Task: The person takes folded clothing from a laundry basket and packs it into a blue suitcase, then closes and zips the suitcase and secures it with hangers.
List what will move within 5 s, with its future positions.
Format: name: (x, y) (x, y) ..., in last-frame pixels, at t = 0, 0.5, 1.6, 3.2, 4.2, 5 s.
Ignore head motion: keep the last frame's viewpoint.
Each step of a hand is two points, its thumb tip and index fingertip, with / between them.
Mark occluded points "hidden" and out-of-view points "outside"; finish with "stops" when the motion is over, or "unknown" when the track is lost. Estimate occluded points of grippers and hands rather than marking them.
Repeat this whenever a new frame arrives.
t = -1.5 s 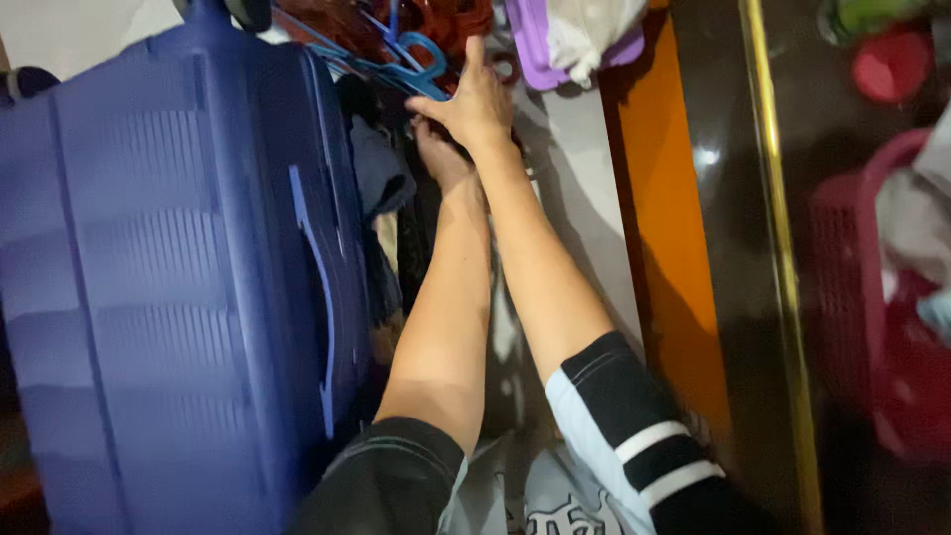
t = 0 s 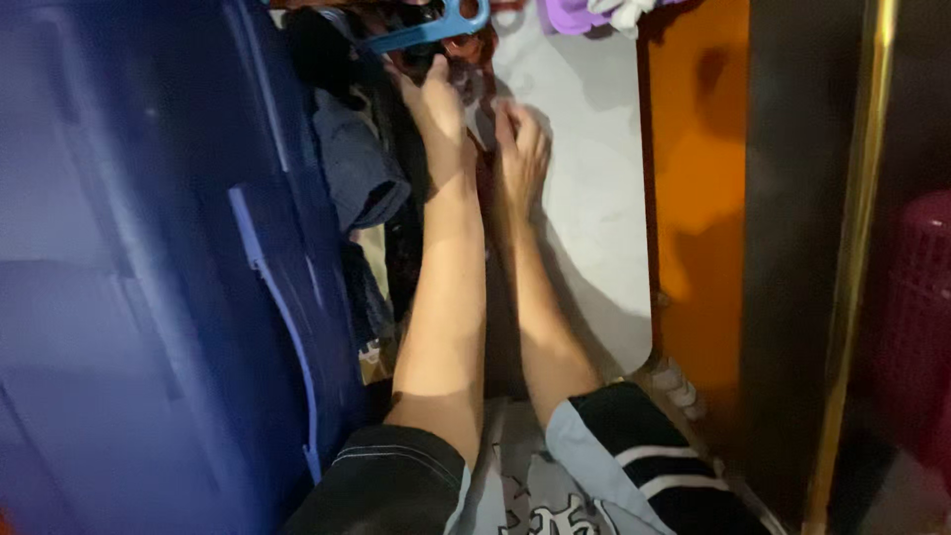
blue hard-shell suitcase: (163, 267) (163, 267) (163, 267) (235, 296) (255, 315) (242, 303)
bunch of plastic hangers: (428, 33) (361, 13) hidden hidden hidden hidden
left hand: (442, 54)/(404, 46) (427, 59)/(390, 50) outside (40, 487)/(92, 451) (30, 506)/(86, 440) (38, 486)/(87, 414)
right hand: (492, 130)/(507, 94) (472, 96)/(482, 55) outside (369, 354)/(378, 319) (369, 302)/(347, 289) unknown

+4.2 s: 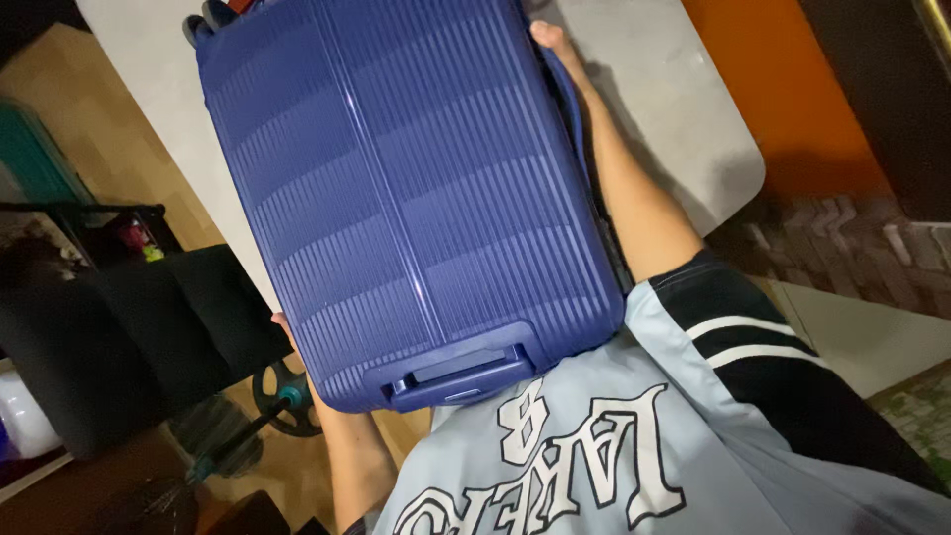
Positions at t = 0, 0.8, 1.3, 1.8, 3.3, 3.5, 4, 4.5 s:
blue hard-shell suitcase: (409, 193) (399, 191) (393, 209) (425, 190) (468, 152) (468, 152) (351, 166) (333, 169)
left hand: (274, 315)/(304, 273) (280, 294)/(301, 259) (253, 262)/(271, 239) (311, 288)/(309, 268) (332, 286)/(290, 268) (330, 241)/(306, 220) (244, 241)/(247, 235) (277, 257)/(276, 257)

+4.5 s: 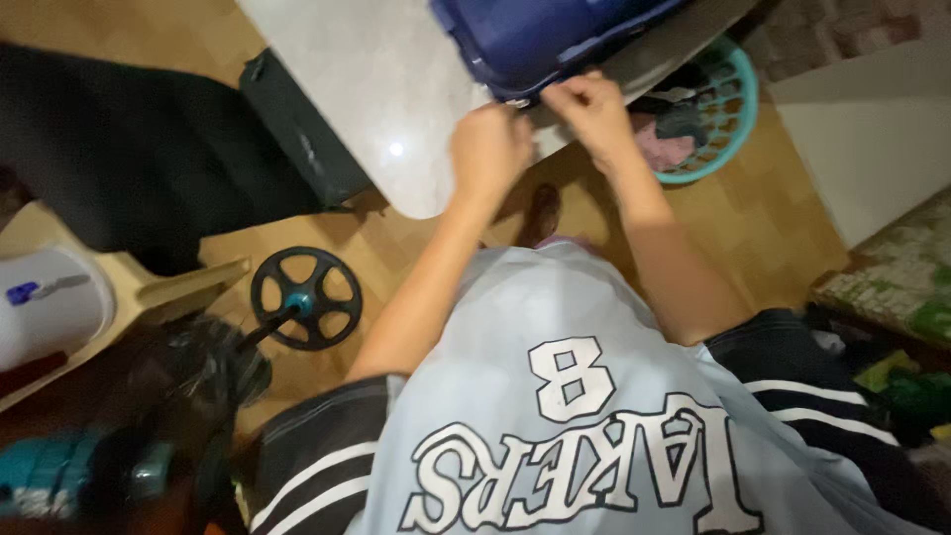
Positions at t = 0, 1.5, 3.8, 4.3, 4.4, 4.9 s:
blue hard-shell suitcase: (550, 33) (493, 50) (397, 49) (454, 59) (465, 76) (496, 101)
left hand: (520, 122)/(513, 125) (562, 129)/(542, 141) (605, 121)/(592, 117) (623, 154)/(617, 153) (637, 160)/(624, 170) (668, 163)/(658, 153)
right hand: (547, 95)/(549, 100) (586, 78)/(576, 78) (635, 47)/(682, 16) (620, 88)/(649, 25) (619, 100)/(637, 58) (716, 74)/(701, 53)

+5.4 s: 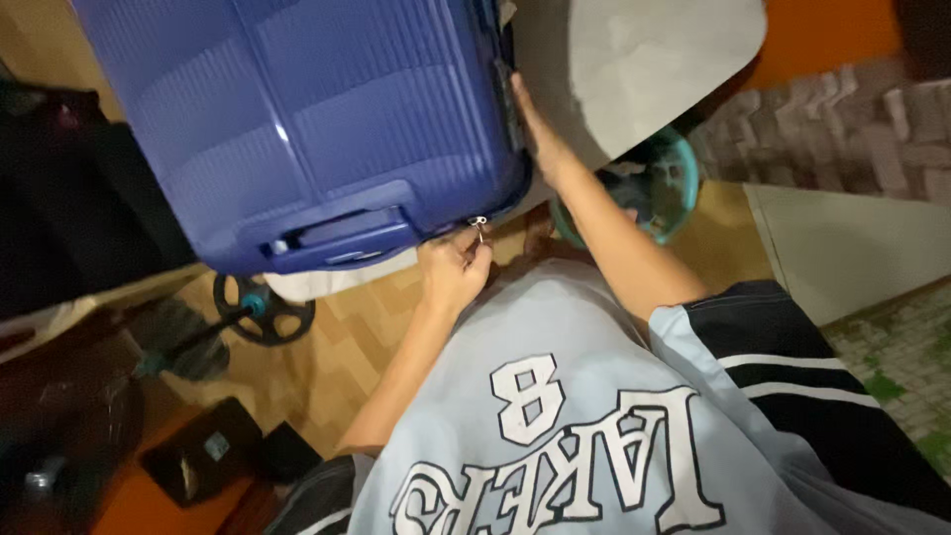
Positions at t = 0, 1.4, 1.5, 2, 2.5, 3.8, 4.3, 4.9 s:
blue hard-shell suitcase: (312, 119) outside outside outside outside outside outside outside
left hand: (485, 232)/(483, 222) outside outside outside outside outside outside outside
right hand: (522, 80)/(513, 70) outside outside outside outside outside outside outside

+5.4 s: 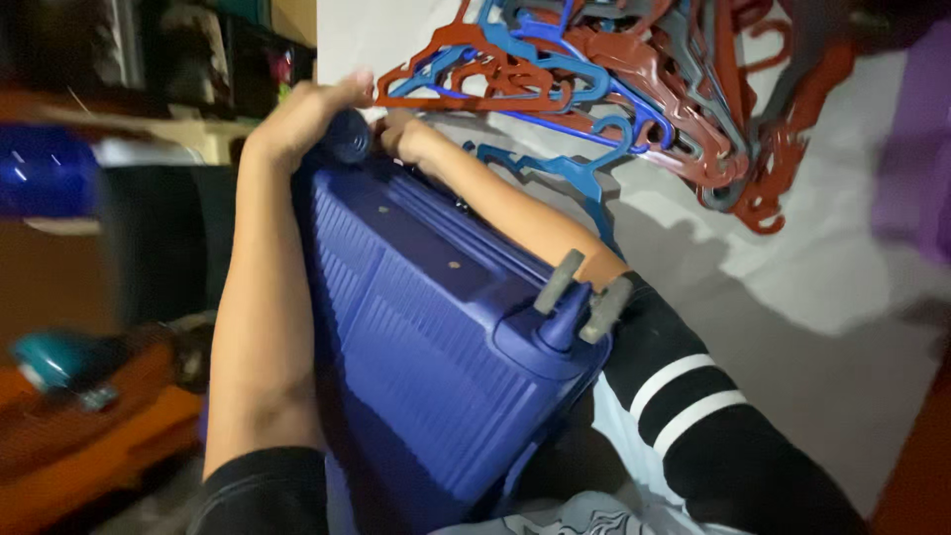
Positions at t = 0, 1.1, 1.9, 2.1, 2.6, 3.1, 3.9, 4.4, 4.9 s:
blue hard-shell suitcase: (431, 342) (401, 348) (371, 347) (378, 340) (396, 338) (396, 332) (400, 329) (408, 335) (408, 331)
left hand: (363, 79)/(368, 99) (404, 51)/(402, 62) (450, 69)/(449, 56) (465, 124)/(470, 100) (463, 163)/(461, 143) (452, 157)/(452, 143) (447, 166)/(449, 151) (460, 174)/(453, 153) (463, 173)/(460, 142)
right hand: (375, 120)/(365, 112) (425, 107)/(398, 86) (482, 222)/(471, 165) (475, 210)/(464, 149) (493, 162)/(472, 146) (484, 174)/(465, 160) (475, 212)/(456, 180) (483, 170)/(473, 169) (475, 195)/(467, 176)

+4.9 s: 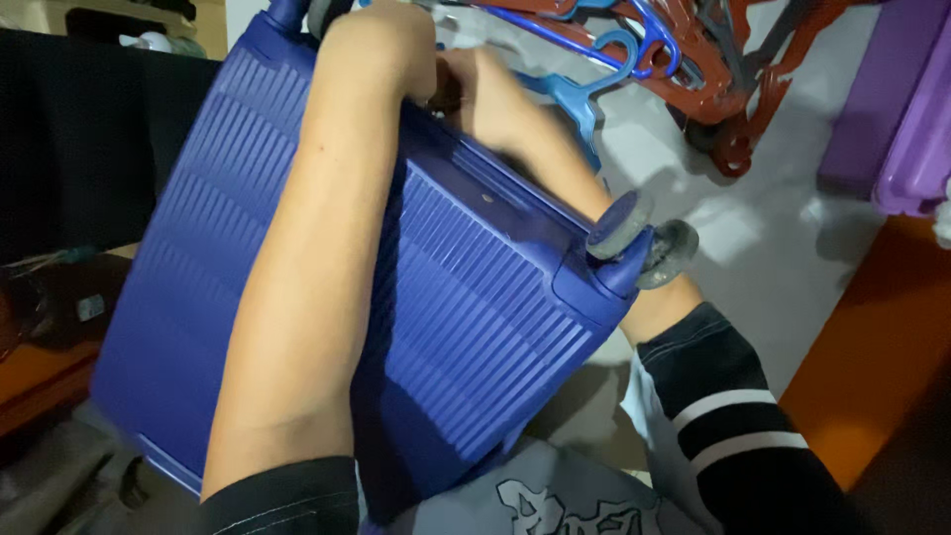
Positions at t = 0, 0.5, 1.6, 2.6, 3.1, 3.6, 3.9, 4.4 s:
blue hard-shell suitcase: (364, 275) (356, 278) (353, 257) (317, 294) (250, 502) outside (265, 490) (300, 436)
left hand: (416, 91)/(409, 55) (417, 88)/(407, 63) (462, 133)/(407, 80) unknown
right hand: (432, 116)/(422, 94) (465, 103)/(464, 96) (472, 113)/(472, 100) (588, 182)/(557, 173) (449, 413)/(450, 395) (456, 450)/(474, 432) (390, 510)/(417, 489) (342, 514)/(364, 500)

